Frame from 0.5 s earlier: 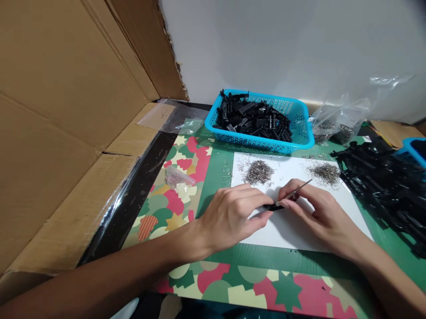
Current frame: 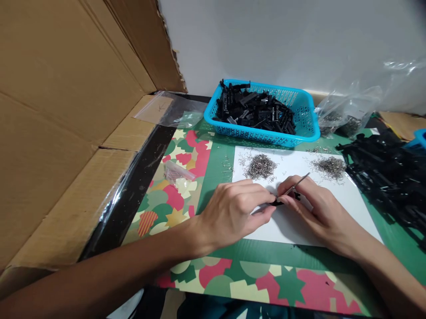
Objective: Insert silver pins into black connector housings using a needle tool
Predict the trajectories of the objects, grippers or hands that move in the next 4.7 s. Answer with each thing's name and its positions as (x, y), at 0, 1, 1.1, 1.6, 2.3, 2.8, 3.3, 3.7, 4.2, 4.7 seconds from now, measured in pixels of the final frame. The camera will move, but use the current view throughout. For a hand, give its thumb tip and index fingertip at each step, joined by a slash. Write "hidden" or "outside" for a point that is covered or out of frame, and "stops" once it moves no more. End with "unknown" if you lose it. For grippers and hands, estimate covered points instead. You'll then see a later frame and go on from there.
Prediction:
metal needle tool: (293, 187) (303, 186) (338, 166) (329, 164) (329, 168) (298, 189) (295, 189) (297, 182) (316, 175) (308, 179)
black connector housing: (280, 201) (278, 204) (285, 196) (275, 180) (277, 178) (276, 178) (275, 176) (273, 171) (274, 172) (280, 195)
left hand: (275, 205)/(277, 203) (277, 207)/(278, 204) (274, 205)/(277, 198) (263, 194)/(267, 184) (260, 194)/(280, 195) (274, 199)/(279, 200) (269, 194)/(271, 197) (269, 189)/(268, 196) (270, 191)/(274, 195) (272, 208)/(283, 197)
right hand: (283, 197)/(279, 201) (290, 193)/(289, 201) (320, 173)/(316, 186) (317, 173)/(321, 179) (313, 177)/(315, 183) (282, 202)/(279, 205) (278, 198)/(276, 201) (277, 193)/(270, 193) (289, 180)/(283, 188) (297, 193)/(297, 200)

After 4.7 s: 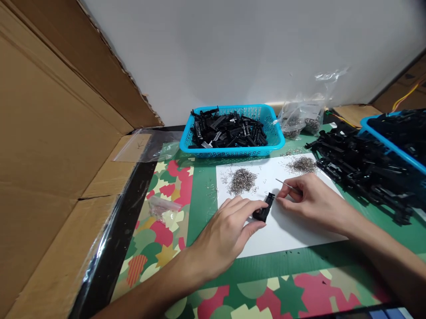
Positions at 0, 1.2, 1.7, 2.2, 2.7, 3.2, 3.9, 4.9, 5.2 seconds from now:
metal needle tool: (288, 185) (286, 187) (302, 180) (306, 175) (286, 180) (283, 180) (290, 173) hidden hidden
black connector housing: (266, 207) (263, 208) (263, 204) (261, 203) (265, 205) (266, 206) (264, 202) (369, 125) hidden
left hand: (261, 223)/(268, 209) (256, 220)/(269, 214) (257, 214)/(266, 208) (257, 214)/(269, 208) (259, 219)/(275, 207) (251, 218)/(272, 222) (257, 215)/(273, 205) (248, 221)/(266, 221) (253, 224)/(262, 226)
right hand: (281, 201)/(284, 208) (273, 197)/(277, 207) (280, 178)/(281, 193) (286, 171)/(284, 191) (278, 182)/(279, 193) (274, 183)/(278, 195) (278, 174)/(282, 189) (353, 126)/(358, 126) (312, 120)/(311, 128)

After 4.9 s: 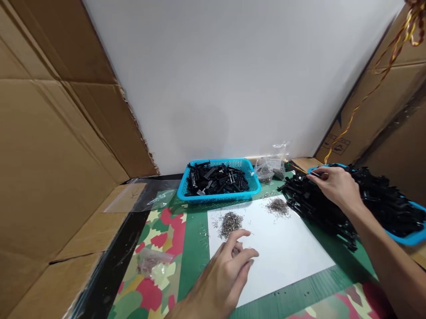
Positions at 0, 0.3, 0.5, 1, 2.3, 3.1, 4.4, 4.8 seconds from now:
metal needle tool: hidden hidden hidden hidden hidden (263, 226) (269, 260) (273, 257)
left hand: (244, 262)/(259, 261) (248, 267)/(256, 267) (254, 281)/(253, 288) (252, 278)/(255, 283) (243, 239)/(240, 242) (243, 240)/(248, 241) (237, 235)/(246, 241) (245, 242)/(237, 225)
right hand: (308, 175)/(312, 174) (280, 174)/(281, 178) (247, 177)/(247, 179) (231, 185)/(234, 180) (260, 212)/(261, 222) (254, 230)/(257, 236) (255, 239)/(252, 247) (255, 238)/(252, 246)

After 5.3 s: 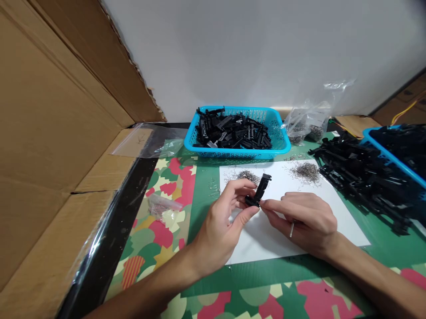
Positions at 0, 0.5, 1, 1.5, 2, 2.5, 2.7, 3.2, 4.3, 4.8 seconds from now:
metal needle tool: (292, 229) (296, 229) (298, 220) (284, 207) (298, 183) (280, 187) (278, 190) (271, 194) (325, 154) (309, 174)
black connector housing: (260, 191) (261, 190) (267, 200) (261, 199) (264, 205) (259, 209) (261, 209) (257, 213) (260, 196) (258, 197)
left hand: (256, 207)/(255, 188) (258, 207)/(258, 191) (259, 202)/(252, 207) (255, 206)/(255, 198) (256, 216)/(256, 209) (259, 217)/(257, 210) (258, 217)/(256, 213) (259, 217)/(257, 216) (249, 205)/(250, 200) (249, 205)/(251, 199)
right hand: (269, 205)/(262, 211) (271, 210)/(257, 209) (275, 203)/(263, 213) (269, 200)/(262, 196) (285, 178)/(276, 195) (271, 195)/(270, 195) (269, 199)/(266, 202) (265, 204)/(262, 210) (317, 154)/(312, 159) (300, 175)/(302, 188)

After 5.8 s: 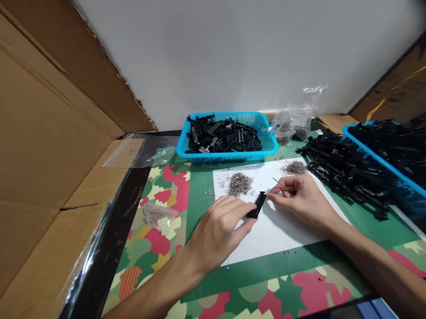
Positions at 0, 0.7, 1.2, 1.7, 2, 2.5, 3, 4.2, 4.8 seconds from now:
metal needle tool: (280, 183) (279, 189) (286, 187) (296, 191) (288, 188) (283, 186) (283, 180) (283, 186) (284, 182)
right hand: (267, 195)/(271, 202) (265, 196)/(271, 205) (269, 189)/(271, 193) (287, 170)/(273, 183) (287, 173)/(273, 188) (283, 173)/(277, 189) (273, 188)/(273, 193) (273, 194)/(273, 197) (272, 190)/(275, 194)

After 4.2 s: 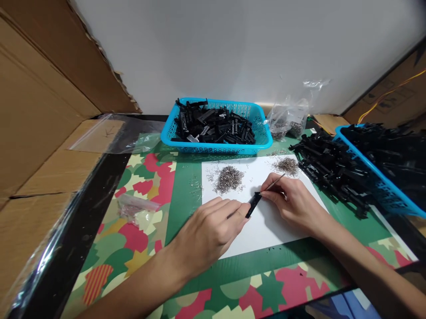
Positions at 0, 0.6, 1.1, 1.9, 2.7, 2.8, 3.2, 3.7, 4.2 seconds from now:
black connector housing: (253, 205) (254, 203) (250, 195) hidden hidden hidden hidden hidden hidden
black connector housing: hidden hidden hidden hidden hidden hidden (254, 211) (223, 178) (230, 177)
left hand: (246, 217)/(250, 214) (247, 217)/(254, 209) (232, 205)/(247, 189) (220, 210)/(238, 212) (217, 209)/(239, 206) (217, 201)/(233, 185) (245, 214)/(254, 203) (233, 190)/(233, 180) (223, 185)/(232, 197)
right hand: (263, 191)/(262, 195) (262, 187)/(264, 192) (262, 184)/(257, 190) (294, 129)/(290, 145) (243, 137)/(246, 142) (247, 137)/(253, 144) (275, 213)/(275, 207) (249, 179)/(250, 181) (249, 181)/(251, 184)

